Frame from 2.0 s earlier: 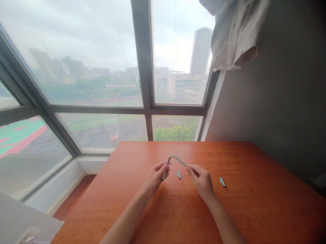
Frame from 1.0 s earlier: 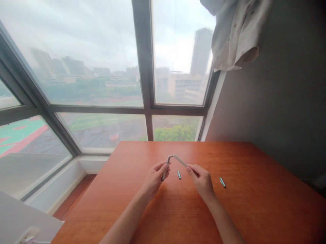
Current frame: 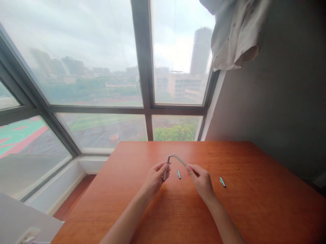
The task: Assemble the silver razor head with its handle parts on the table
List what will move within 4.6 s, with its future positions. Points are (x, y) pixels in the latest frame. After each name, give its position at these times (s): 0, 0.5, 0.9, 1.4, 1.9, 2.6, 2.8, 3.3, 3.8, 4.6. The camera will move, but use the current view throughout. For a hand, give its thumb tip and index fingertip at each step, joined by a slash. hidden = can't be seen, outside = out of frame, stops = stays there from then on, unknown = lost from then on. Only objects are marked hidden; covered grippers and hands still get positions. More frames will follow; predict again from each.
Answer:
right hand: (188, 168)/(185, 169) (186, 169)/(182, 170) (187, 169)/(184, 175) (188, 169)/(185, 175) (189, 169)/(185, 172) (188, 168)/(185, 167) stops

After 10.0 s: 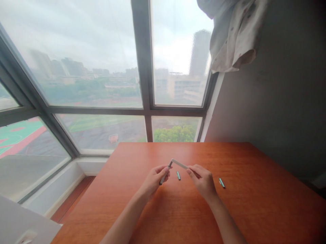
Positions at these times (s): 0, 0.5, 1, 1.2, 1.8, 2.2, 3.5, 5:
silver razor handle: (167, 171) (165, 167) stops
left hand: (170, 167)/(174, 168) (168, 168)/(169, 165) (166, 167)/(167, 163) (165, 166)/(166, 162) (166, 167)/(168, 164) (167, 168)/(170, 166) (168, 168)/(170, 166) (166, 167)/(169, 163)

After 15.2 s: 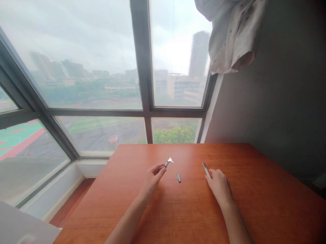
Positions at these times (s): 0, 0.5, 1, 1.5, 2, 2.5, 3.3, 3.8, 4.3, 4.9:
silver razor handle: (165, 166) (166, 167) (164, 166) (165, 167) (170, 170) (174, 174) stops
razor blade cartridge with teal strip: (179, 178) (179, 178) (178, 178) (180, 176) (185, 168) stops
left hand: (167, 169)/(167, 165) (169, 170)/(169, 166) (167, 168)/(167, 165) (168, 168)/(167, 165) (172, 172)/(173, 170) (175, 177)/(177, 173) stops
right hand: (207, 175)/(208, 175) (182, 184)/(179, 179) (182, 180)/(180, 179) (183, 180)/(182, 180) (187, 171)/(183, 165) (187, 172)/(183, 163) (186, 173)/(182, 163) stops

